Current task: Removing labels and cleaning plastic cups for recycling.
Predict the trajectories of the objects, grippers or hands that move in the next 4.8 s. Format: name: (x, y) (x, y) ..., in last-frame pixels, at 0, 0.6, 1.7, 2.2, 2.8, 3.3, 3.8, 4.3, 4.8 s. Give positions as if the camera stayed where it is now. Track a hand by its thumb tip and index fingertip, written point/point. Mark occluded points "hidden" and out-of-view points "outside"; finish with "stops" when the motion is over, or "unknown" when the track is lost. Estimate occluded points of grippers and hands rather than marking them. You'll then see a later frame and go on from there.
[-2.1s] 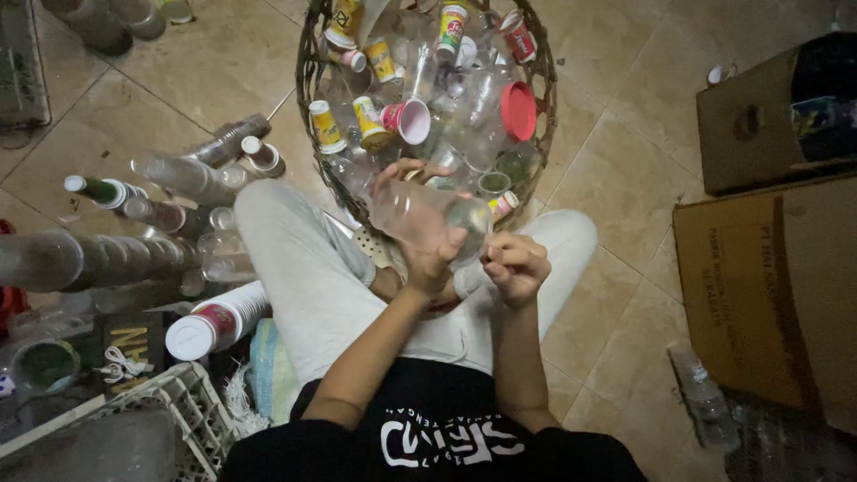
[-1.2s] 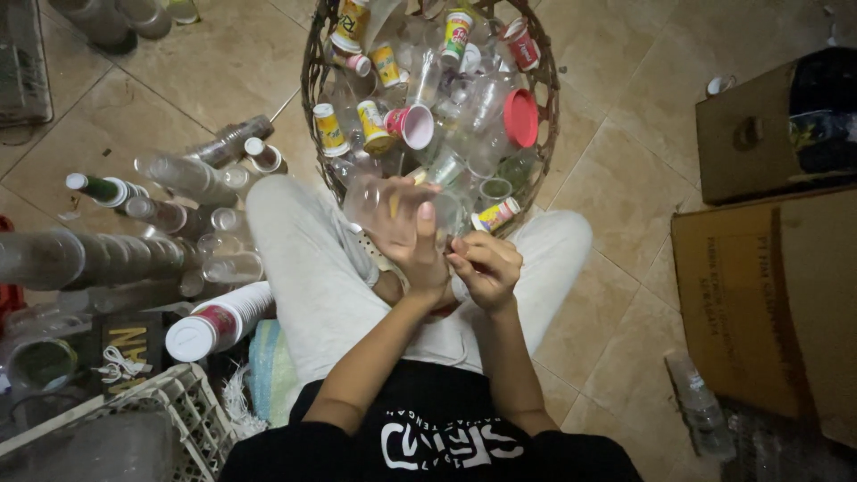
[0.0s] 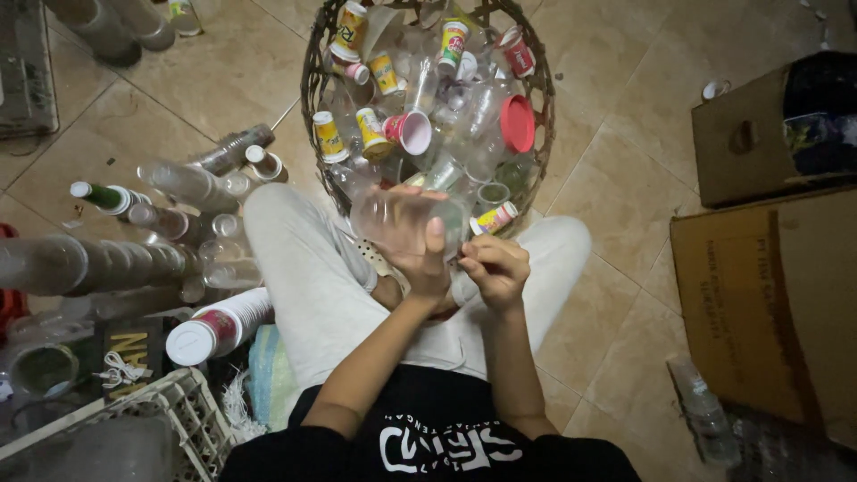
clear plastic cup: (408, 224) (409, 216) (428, 219) (429, 191) (419, 205) (445, 198) (436, 202) (441, 199) (432, 207)
left hand: (441, 220)/(374, 189) (453, 209)/(377, 176) (467, 247)/(402, 175) (455, 200)/(412, 143) (453, 201)/(397, 169) (472, 198)/(450, 180) (459, 205)/(447, 190) (465, 208)/(453, 203) (460, 212)/(447, 207)
right hand: (460, 256)/(465, 263) (459, 248)/(462, 252) (479, 256)/(486, 266) (464, 243)/(472, 242) (452, 241)/(457, 248) (480, 221)/(482, 234) (466, 229)/(473, 238) (446, 244)/(456, 253) (446, 248)/(461, 257)

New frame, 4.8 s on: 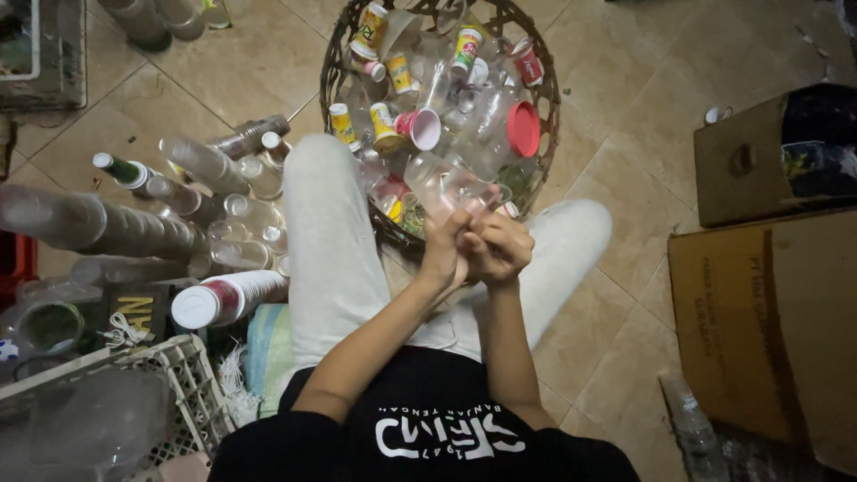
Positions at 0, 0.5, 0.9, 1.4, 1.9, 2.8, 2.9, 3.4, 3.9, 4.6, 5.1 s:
clear plastic cup: (450, 190) (446, 188) (412, 193) (249, 234) (255, 253) hidden hidden hidden hidden hidden hidden
red utility knife: hidden (490, 204) (463, 223) (398, 247) (409, 239) (477, 235) (487, 238) (490, 232) (486, 227) (514, 213) (502, 201)
pink and white plastic tub: (418, 127) (418, 127) (418, 127) (418, 127) (418, 127) (418, 127) (418, 127) (413, 131) (427, 130) (473, 170) (460, 173)
left hand: (477, 196)/(463, 192) (480, 194)/(447, 171) (444, 199)/(404, 174) (279, 229)/(233, 234) (273, 260)/(251, 244) (249, 198)/(236, 188) (245, 158)/(230, 137) (407, 139)/(403, 124) (406, 131)/(406, 124) (461, 184)/(431, 144) (432, 173)/(425, 164)
right hand: (461, 229)/(473, 240) (487, 201)/(484, 216) (478, 185)/(469, 199) (398, 197)/(389, 194) (410, 193)/(409, 196) (488, 194)/(483, 185) (500, 195)/(495, 184) (502, 188)/(493, 172) (499, 185)/(490, 173) (489, 196)/(512, 185) (480, 186)/(495, 167)

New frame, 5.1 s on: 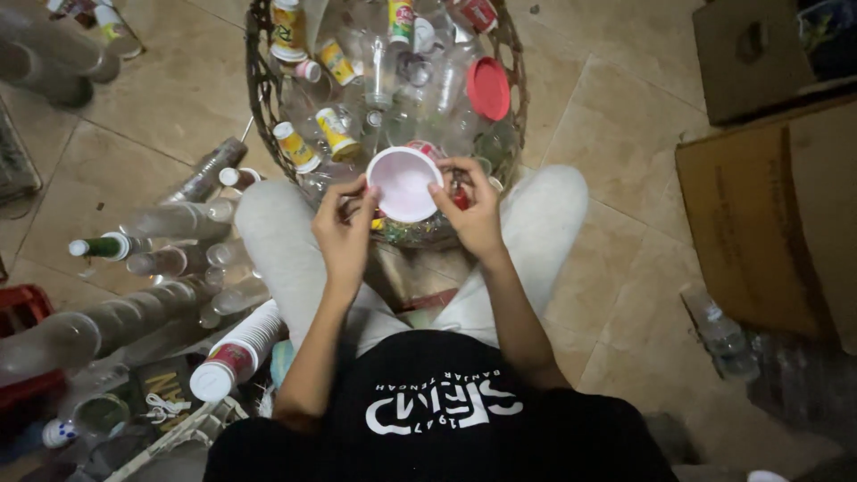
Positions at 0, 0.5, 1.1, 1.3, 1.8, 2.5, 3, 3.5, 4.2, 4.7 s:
red utility knife: (459, 197) (527, 110) (458, 253) (455, 240) (476, 183) (468, 230) (475, 232) (484, 233) (439, 159) hidden
pink and white plastic tub: (406, 181) (378, 162) (371, 156) (382, 157) (420, 149) (402, 143) (391, 164) (404, 187) (341, 157) (351, 160)
left hand: (373, 194)/(364, 186) (351, 179)/(338, 160) (353, 180)/(332, 160) (367, 184)/(341, 169) (347, 174)/(374, 155) (343, 111)/(400, 105) (348, 155)/(390, 118) (424, 221)/(365, 146) (341, 158)/(279, 135) (344, 161)/(290, 135)
right hand: (431, 187)/(441, 162) (530, 73)/(525, 76) (453, 227)/(462, 240) (447, 211)/(447, 187) (451, 179)/(471, 158) (438, 227)/(438, 208) (446, 235)/(448, 225) (448, 241)/(477, 180) (417, 168)/(427, 148) (408, 158)/(407, 150)

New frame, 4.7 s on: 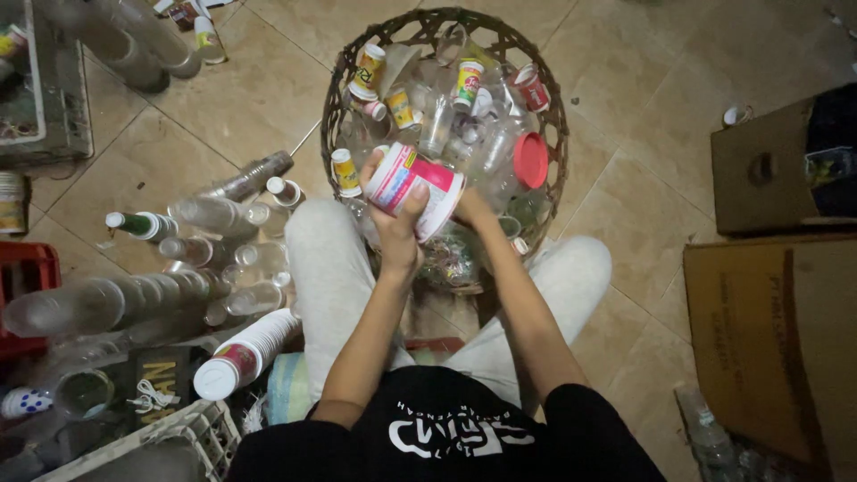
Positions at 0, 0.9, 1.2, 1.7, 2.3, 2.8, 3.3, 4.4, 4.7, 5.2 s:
pink and white plastic tub: (414, 190) (463, 232) (463, 235) (459, 237) (439, 214) (453, 228) (454, 232) (490, 291) (477, 289) (465, 276)
left hand: (417, 190)/(371, 158) (464, 214)/(455, 199) (466, 215)/(459, 204) (461, 219)/(438, 211) (436, 210)/(412, 208) (450, 218)/(439, 212) (453, 221)/(437, 215) (508, 327)/(524, 276) (484, 337)/(504, 258) (481, 312)/(485, 240)
right hand: (447, 200)/(447, 193) (496, 231)/(510, 230) (500, 217)/(509, 229) (500, 227)/(505, 244) (484, 224)/(500, 225) (475, 243)/(494, 229) (489, 231)/(490, 238) (522, 235)/(516, 250) (499, 236)/(499, 256) (502, 301)/(482, 230)

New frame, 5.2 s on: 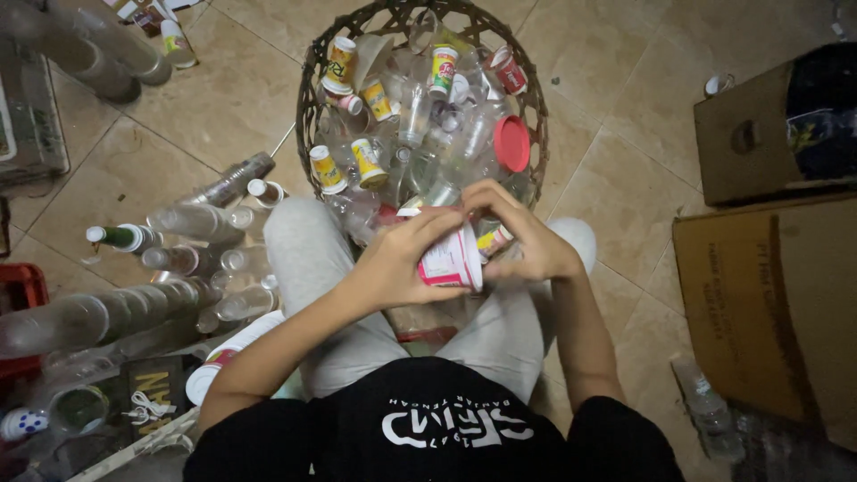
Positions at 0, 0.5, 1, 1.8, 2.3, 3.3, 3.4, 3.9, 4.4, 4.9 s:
pink and white plastic tub: (446, 258) (441, 249) (440, 250) (434, 247) (451, 203) (428, 190) (429, 190) (425, 185) (421, 177) (428, 184)
left hand: (466, 293)/(464, 221) (456, 287)/(467, 213) (450, 285)/(465, 213) (446, 274)/(449, 200) (412, 168)/(446, 143) (453, 203)/(431, 179) (454, 204)/(430, 177) (454, 205)/(435, 175) (444, 196)/(417, 172) (457, 202)/(430, 172)
right hand: (484, 280)/(461, 211) (470, 279)/(462, 213) (461, 266)/(458, 211) (458, 229)/(455, 199) (485, 166)/(496, 167) (484, 163)/(481, 175) (481, 165)/(479, 177) (473, 186)/(461, 190) (438, 224)/(461, 171) (455, 232)/(459, 201)

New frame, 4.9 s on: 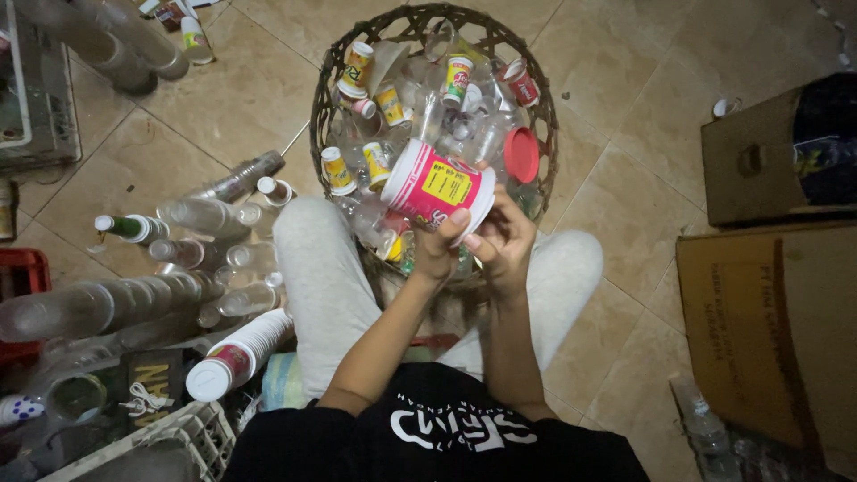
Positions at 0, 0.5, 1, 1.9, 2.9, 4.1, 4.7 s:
pink and white plastic tub: (439, 190) (438, 191) (432, 192) (422, 200) (432, 205) (370, 173) (383, 172)
small pink and white cup: hidden hidden hidden hidden hidden (455, 200) (451, 175)
left hand: (467, 209)/(441, 178) (459, 211)/(445, 188) (450, 205)/(438, 183) (397, 180)/(408, 156) (417, 184)/(427, 171) (334, 146)/(351, 146) (347, 146)/(380, 145)
right hand: (464, 239)/(470, 208) (461, 239)/(465, 208) (456, 230)/(462, 199) (429, 241)/(447, 213) (437, 232)/(441, 224) (477, 222)/(460, 194) (454, 173)/(449, 149)

